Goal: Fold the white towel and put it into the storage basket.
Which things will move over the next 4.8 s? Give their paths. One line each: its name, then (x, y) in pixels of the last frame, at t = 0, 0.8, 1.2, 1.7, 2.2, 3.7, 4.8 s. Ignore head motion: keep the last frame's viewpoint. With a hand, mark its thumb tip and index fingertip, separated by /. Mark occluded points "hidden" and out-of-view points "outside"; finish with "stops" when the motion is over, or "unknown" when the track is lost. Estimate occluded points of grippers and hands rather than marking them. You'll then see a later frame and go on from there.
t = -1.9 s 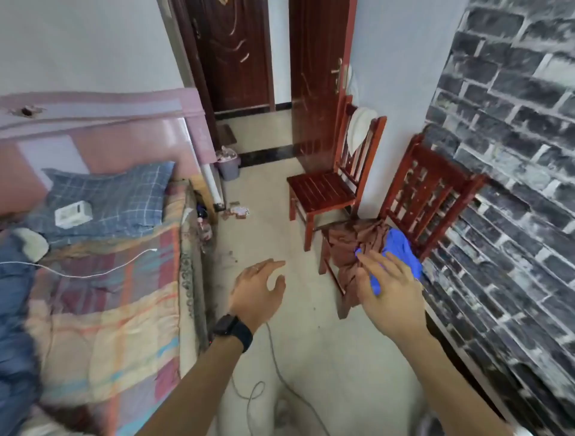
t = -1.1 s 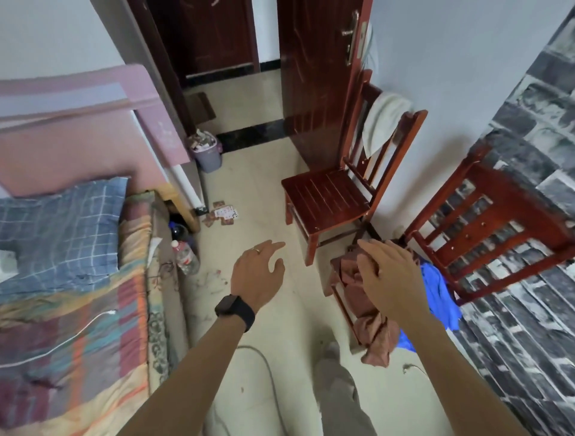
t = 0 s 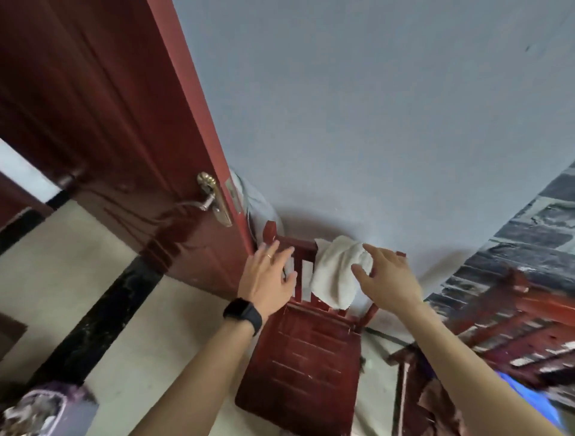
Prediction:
white towel with orange pattern: (338, 271) (361, 291) (353, 402) (341, 432) (342, 395) (364, 370) (348, 386)
left hand: (292, 271)/(290, 247) (341, 282)/(346, 298) (345, 357)/(340, 358) (374, 377)/(357, 370) (321, 348)/(315, 355) (385, 320)/(379, 324) (306, 342)/(312, 340)
right hand: (355, 265)/(364, 245) (375, 325)/(378, 308) outside/(387, 429) (346, 435)/(369, 394) (428, 392)/(418, 385) outside/(361, 404) (375, 422)/(378, 403)

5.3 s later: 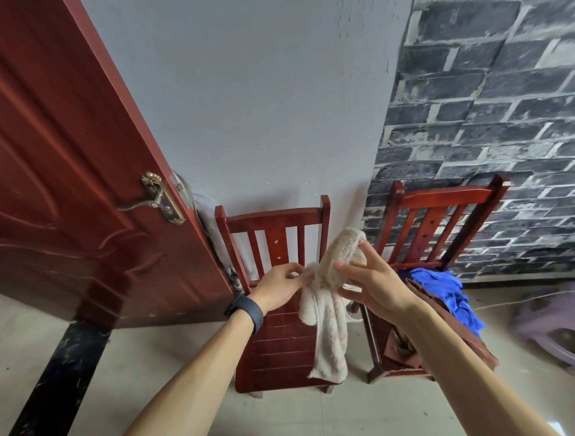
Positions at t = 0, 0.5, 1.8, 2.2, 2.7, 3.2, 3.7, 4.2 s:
white towel with orange pattern: (329, 301) (314, 287) (298, 345) (295, 369) (284, 329) (287, 324) stops
left hand: (315, 270)/(311, 276) (242, 250)/(245, 265) (237, 350)/(236, 345) (236, 347)/(232, 353) (244, 300)/(242, 304) (253, 345)/(249, 345) (255, 354)/(252, 357) (250, 356)/(246, 358)
right hand: (334, 264)/(337, 240) (383, 250)/(389, 248) (365, 346)/(359, 340) (350, 339)/(345, 335) (323, 293)/(321, 293) (321, 348)/(334, 347) (328, 356)/(331, 360) (322, 354)/(324, 356)

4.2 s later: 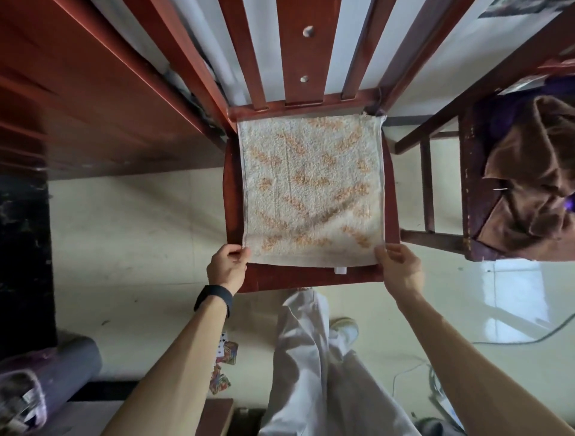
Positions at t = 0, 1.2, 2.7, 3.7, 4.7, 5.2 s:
white towel with orange pattern: (313, 191) (337, 241) (344, 155) (318, 249) (314, 231) (312, 229)
left hand: (250, 246)/(245, 249) (228, 263)/(218, 263) (115, 121)/(150, 106) (248, 281)/(247, 275) (247, 200)/(240, 201) (292, 237)/(283, 209)
right hand: (378, 245)/(380, 247) (459, 261)/(469, 265) (574, 131)/(562, 111) (406, 279)/(407, 276) (384, 194)/(386, 198) (333, 230)/(341, 207)

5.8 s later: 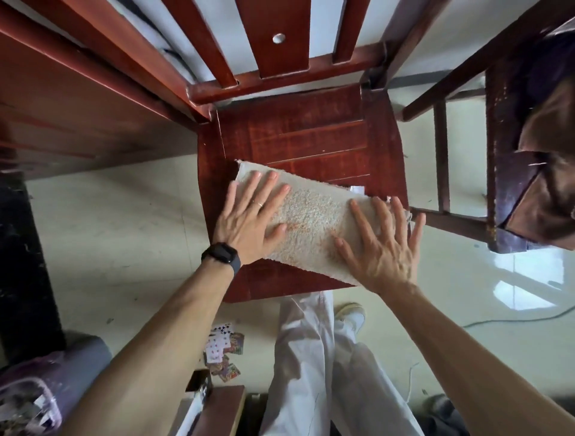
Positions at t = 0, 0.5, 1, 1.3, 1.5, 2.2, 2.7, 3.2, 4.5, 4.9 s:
white towel with orange pattern: (316, 225) (320, 207) (316, 212) (317, 234) (318, 261) (312, 233) (313, 215) (309, 214) (345, 227) outside
left hand: (281, 224)/(282, 184) (295, 212)/(292, 172) (292, 278)/(284, 285) (291, 300)/(272, 305) (289, 332)/(279, 333) (270, 232)/(266, 243) (268, 182)/(263, 187) (275, 189)/(260, 180) (311, 220)/(297, 205) outside
right hand: (340, 239)/(359, 202) (360, 264)/(374, 253) (357, 274)/(364, 274) (365, 289)/(377, 294) (368, 317)/(377, 319) (353, 229)/(355, 237) (351, 168)/(351, 183) (342, 181)/(360, 175) (382, 240)/(380, 227) outside

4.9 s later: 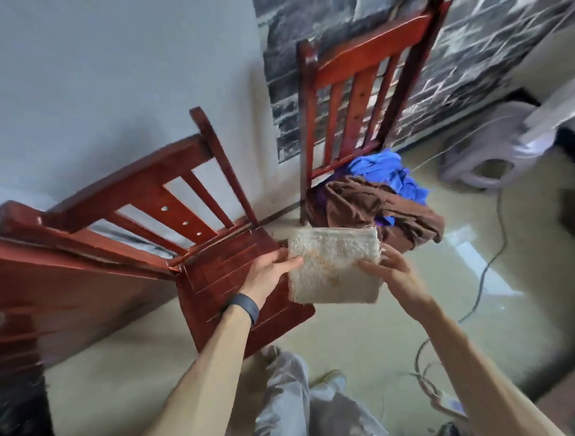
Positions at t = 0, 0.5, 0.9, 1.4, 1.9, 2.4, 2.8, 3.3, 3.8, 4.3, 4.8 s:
white towel with orange pattern: (333, 265) outside outside outside outside outside outside outside outside outside outside
left hand: (304, 260)/(302, 255) outside unknown
right hand: (358, 266)/(359, 254) outside unknown

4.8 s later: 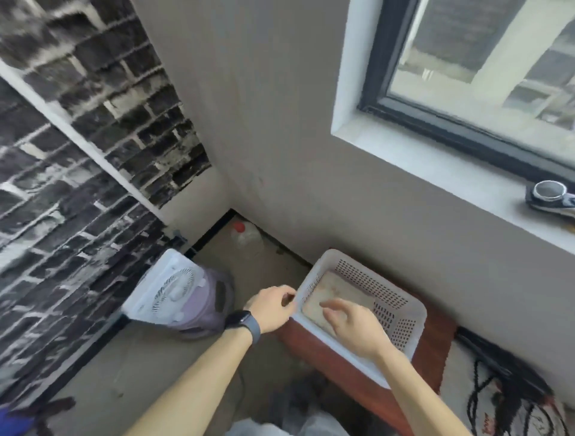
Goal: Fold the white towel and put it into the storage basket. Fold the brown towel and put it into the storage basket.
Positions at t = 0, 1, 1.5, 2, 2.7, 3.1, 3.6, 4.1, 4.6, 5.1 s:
left hand: (296, 302)/(297, 291) outside outside outside outside outside unknown
right hand: (324, 308)/(318, 304) outside outside outside outside outside outside unknown

